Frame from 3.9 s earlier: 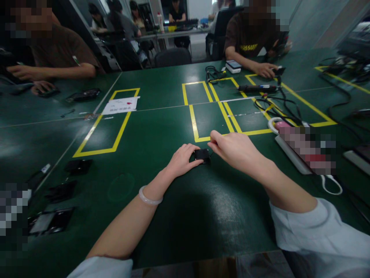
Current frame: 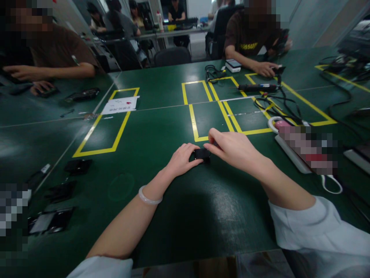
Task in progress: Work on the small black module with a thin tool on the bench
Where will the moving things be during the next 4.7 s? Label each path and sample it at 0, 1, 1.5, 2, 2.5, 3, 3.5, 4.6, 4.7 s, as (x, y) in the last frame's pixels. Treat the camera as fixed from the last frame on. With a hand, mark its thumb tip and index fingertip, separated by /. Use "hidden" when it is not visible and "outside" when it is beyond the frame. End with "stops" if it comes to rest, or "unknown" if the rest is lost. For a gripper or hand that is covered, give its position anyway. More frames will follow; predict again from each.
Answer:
right hand: (206, 145)/(212, 143) (210, 144)/(212, 141) (208, 145)/(212, 142) (215, 145)/(211, 140) (212, 144)/(212, 140) (209, 145)/(212, 141) (210, 144)/(212, 140) stops

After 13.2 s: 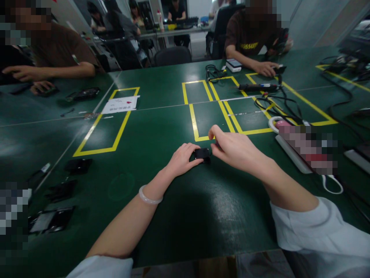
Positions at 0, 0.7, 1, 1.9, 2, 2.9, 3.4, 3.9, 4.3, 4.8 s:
right hand: (214, 144)/(210, 138) (208, 146)/(213, 143) (213, 143)/(212, 140) (214, 144)/(211, 139) (214, 145)/(211, 139) (217, 147)/(216, 145) (209, 149)/(215, 149) (215, 147)/(220, 145) (214, 148)/(219, 148) (214, 149)/(218, 148)

